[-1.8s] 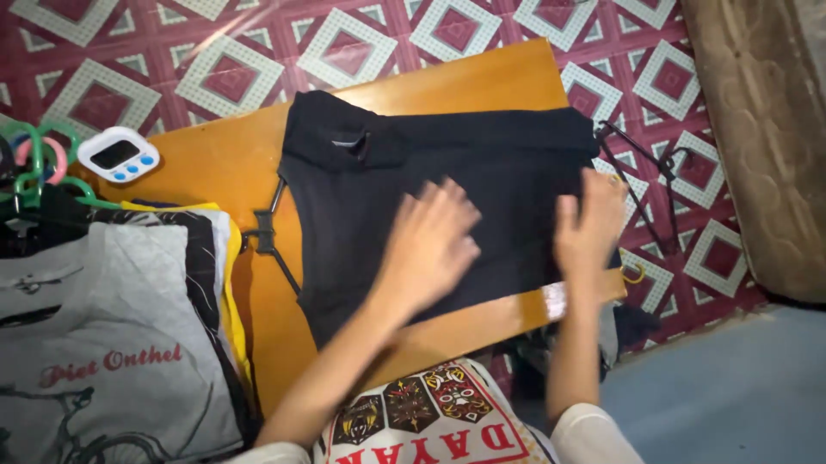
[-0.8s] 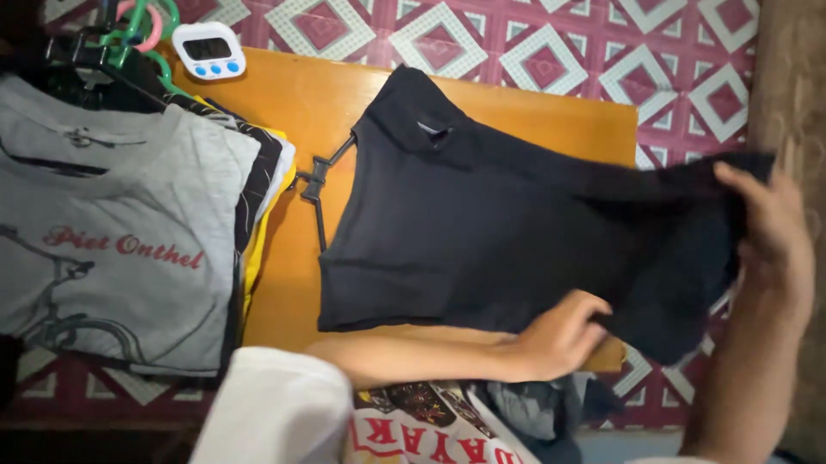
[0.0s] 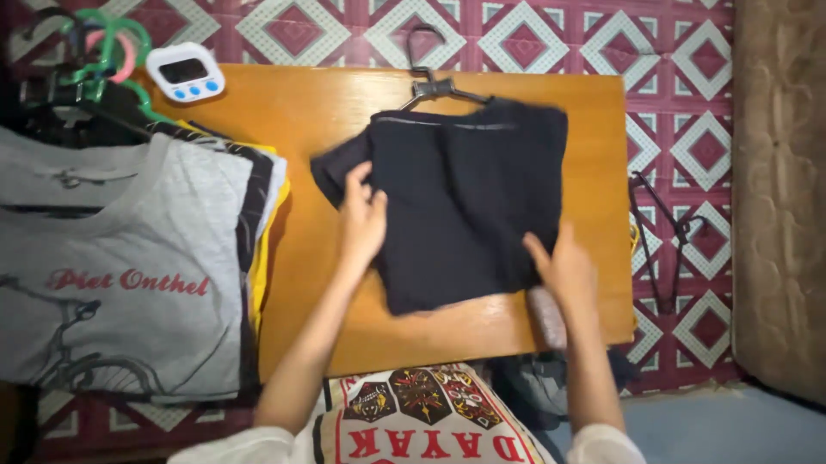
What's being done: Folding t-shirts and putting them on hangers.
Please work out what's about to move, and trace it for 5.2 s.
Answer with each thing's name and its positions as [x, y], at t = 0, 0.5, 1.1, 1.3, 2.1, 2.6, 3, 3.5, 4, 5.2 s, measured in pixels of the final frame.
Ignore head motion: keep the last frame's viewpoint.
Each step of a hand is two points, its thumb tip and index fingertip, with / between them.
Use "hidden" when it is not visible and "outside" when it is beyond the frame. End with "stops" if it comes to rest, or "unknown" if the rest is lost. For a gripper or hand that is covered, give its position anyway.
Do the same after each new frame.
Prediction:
black NEVADA t-shirt: [462, 206] [460, 223] [457, 224] [464, 224] [465, 216] [456, 226] [457, 218] [448, 233] [443, 234] [455, 226]
black plastic hanger: [434, 89] [456, 97] [470, 103] stops
left hand: [384, 195]/[368, 168] [373, 186]/[375, 183] [371, 270]/[351, 239] [405, 186]/[405, 155] [418, 214]/[410, 184] [433, 307]/[430, 254] [416, 287]/[408, 251] [412, 279]/[389, 239] [357, 170]/[338, 140] [368, 198]/[357, 190]
right hand: [528, 237]/[559, 227] [556, 191]/[551, 196] [544, 260]/[562, 249] [533, 187]/[539, 162] [552, 196]/[568, 181] [536, 320]/[546, 294] [410, 286]/[397, 259] [362, 172]/[342, 154] [399, 169]/[377, 163] [543, 189]/[574, 178]

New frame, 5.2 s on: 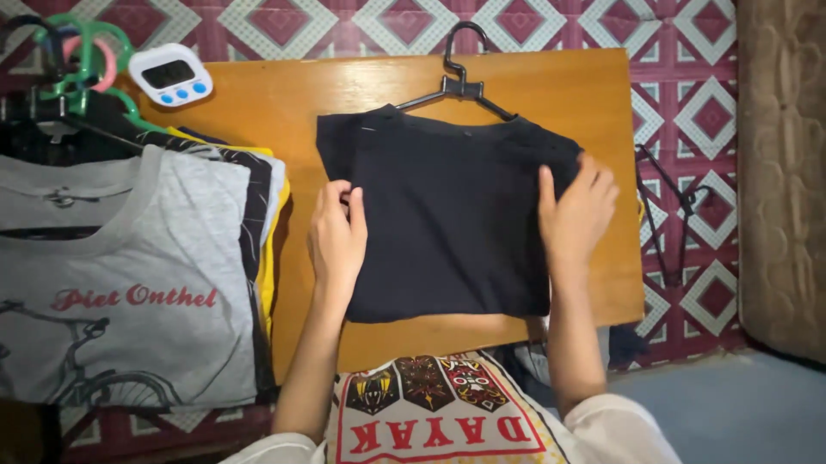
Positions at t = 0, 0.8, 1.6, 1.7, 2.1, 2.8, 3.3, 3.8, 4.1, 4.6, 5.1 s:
black NEVADA t-shirt: [449, 217] [448, 216] [448, 213] [448, 213] [448, 213] [448, 213] [448, 213] [448, 213] [454, 214] [580, 176] [497, 169]
black plastic hanger: [462, 89] [462, 89] [462, 89] [462, 89] [462, 89] [462, 89] [462, 89] [462, 89] [461, 86] [700, 108] [395, 218]
left hand: [360, 190]/[347, 183] [359, 261]/[333, 238] [404, 238]/[370, 198] [424, 226]/[403, 183] [407, 186]/[378, 144] [405, 261]/[384, 218] [388, 254]/[359, 213] [387, 206]/[345, 167] [364, 123]/[313, 95] [491, 77]/[466, 19] [365, 103]/[374, 74]
right hand: [540, 172]/[572, 159] [520, 256]/[546, 258] [506, 232]/[551, 202] [461, 230]/[486, 190] [472, 191]/[492, 156] [477, 243]/[498, 211] [503, 248]/[529, 217] [541, 182]/[580, 156] [538, 160]/[579, 143] [719, 227]/[757, 223] [496, 292]/[508, 276]

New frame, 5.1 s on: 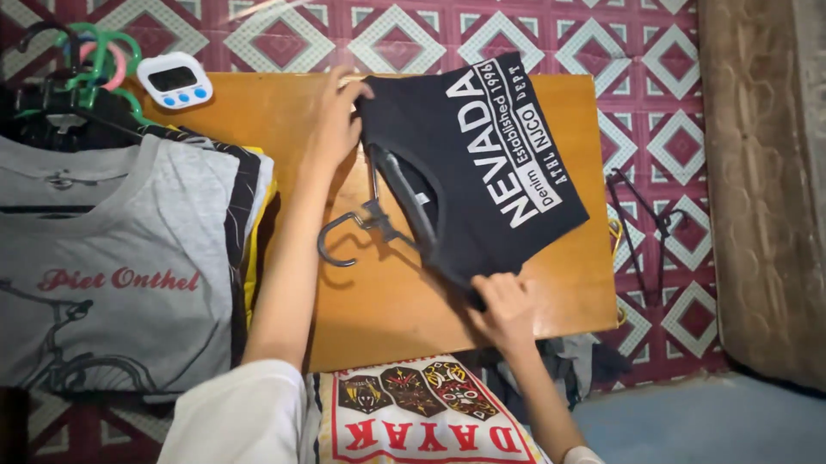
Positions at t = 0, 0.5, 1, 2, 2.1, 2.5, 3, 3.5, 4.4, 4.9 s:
black NEVADA t-shirt: [471, 174] [475, 168] [444, 217] [440, 217] [436, 214] [434, 213] [429, 219] [429, 217] [429, 231] [434, 231]
black plastic hanger: [379, 220] [377, 223] [452, 113] [457, 93] [455, 93] [449, 106] [449, 106] [449, 106] [449, 106] [455, 111]
left hand: [358, 118]/[367, 91] [512, 300]/[524, 259] [393, 256]/[395, 223] [329, 149]/[311, 133] [337, 172]/[309, 153] [365, 260]/[349, 246] [354, 265]/[345, 258] [391, 272]/[373, 238] [449, 194]/[466, 164] [478, 140]/[478, 133]
right hand: [474, 299]/[485, 283] [519, 198]/[529, 169] [427, 291]/[426, 265] [454, 83]/[464, 103] [453, 79]/[465, 100] [331, 155]/[332, 140] [303, 135]/[334, 128] [363, 211]/[351, 179] [537, 214]/[544, 225] [541, 224]/[539, 239]

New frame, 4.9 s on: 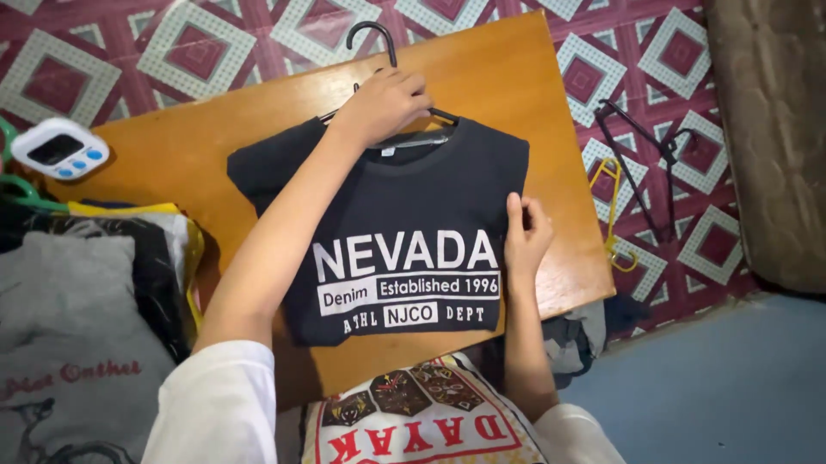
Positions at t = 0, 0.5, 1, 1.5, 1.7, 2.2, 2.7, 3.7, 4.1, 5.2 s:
black NEVADA t-shirt: [394, 232] [391, 217] [395, 214] [398, 203] [394, 205] [399, 211] [411, 206] [404, 201] stops
black plastic hanger: [385, 93] [374, 80] [374, 80] [374, 80] [374, 80] [374, 80] [403, 78] [400, 59] stops
left hand: [424, 115]/[423, 106] [435, 146]/[447, 117] [489, 331]/[505, 278] [341, 262]/[295, 235] [311, 228]/[274, 209] [270, 124]/[247, 105] [325, 91]/[322, 92] [389, 268]/[359, 224] [403, 265]/[387, 224] [373, 188]/[343, 148]
right hand: [511, 196]/[513, 212] [525, 179]/[521, 191] [519, 131]/[520, 133] [426, 231]/[437, 190] [375, 277]/[371, 229] [365, 301]/[345, 276] [430, 83]/[439, 64] [400, 254]/[403, 210] [423, 263]/[432, 226] [466, 178]/[488, 146]

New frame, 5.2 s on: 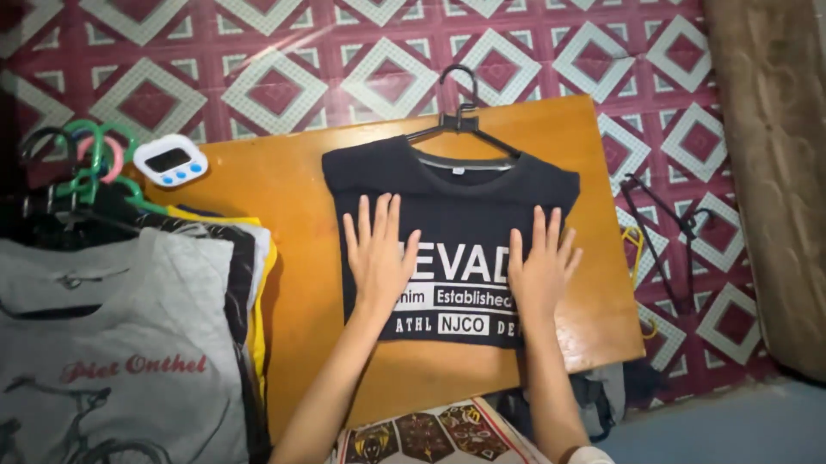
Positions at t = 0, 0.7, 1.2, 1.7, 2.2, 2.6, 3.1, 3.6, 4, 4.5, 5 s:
black NEVADA t-shirt: [449, 242] [449, 242] [449, 242] [449, 242] [453, 256] [438, 287] stops
black plastic hanger: [458, 122] [458, 122] [458, 122] [458, 122] [467, 142] [447, 170] [454, 171] stops
left hand: [422, 236]/[400, 198] [419, 261]/[398, 219] [419, 253]/[398, 216] [433, 272]/[417, 236] [386, 296]/[339, 262] [359, 329]/[337, 297] [384, 305]/[357, 270] [411, 297]/[398, 263] [406, 291]/[385, 253] [397, 291]/[378, 254] [426, 257]/[413, 236]
right hand: [506, 236]/[529, 210] [487, 240]/[510, 213] [506, 255]/[535, 232] [481, 270]/[498, 242] [515, 300]/[561, 284] [515, 326]/[533, 298] [493, 303]/[513, 274] [485, 289]/[506, 260] [504, 289]/[536, 264] [499, 288]/[523, 259] [494, 191]/[506, 177]

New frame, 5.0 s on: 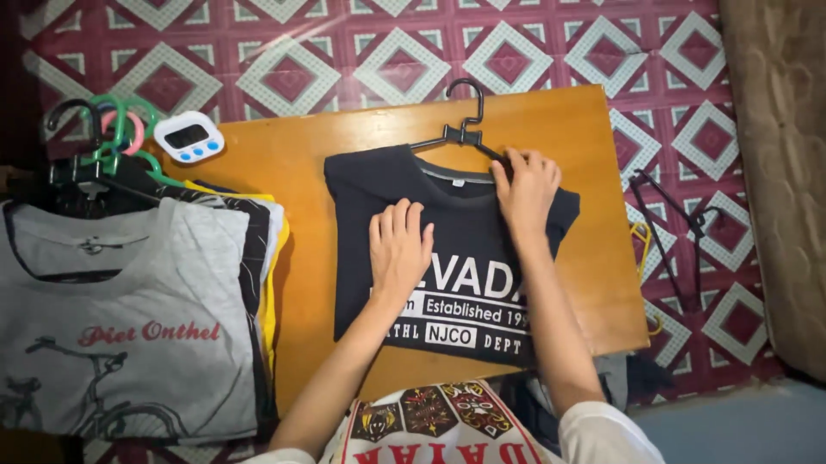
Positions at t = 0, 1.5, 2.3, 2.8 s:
black plastic hanger: [462, 135] [465, 133] [465, 133] [442, 139]
left hand: [430, 224]/[417, 203] [386, 176]/[350, 141] [371, 277]/[331, 243] [371, 291]/[364, 261]
right hand: [498, 161]/[510, 147] [520, 205]/[545, 177] [466, 295]/[486, 262] [533, 298]/[538, 284]

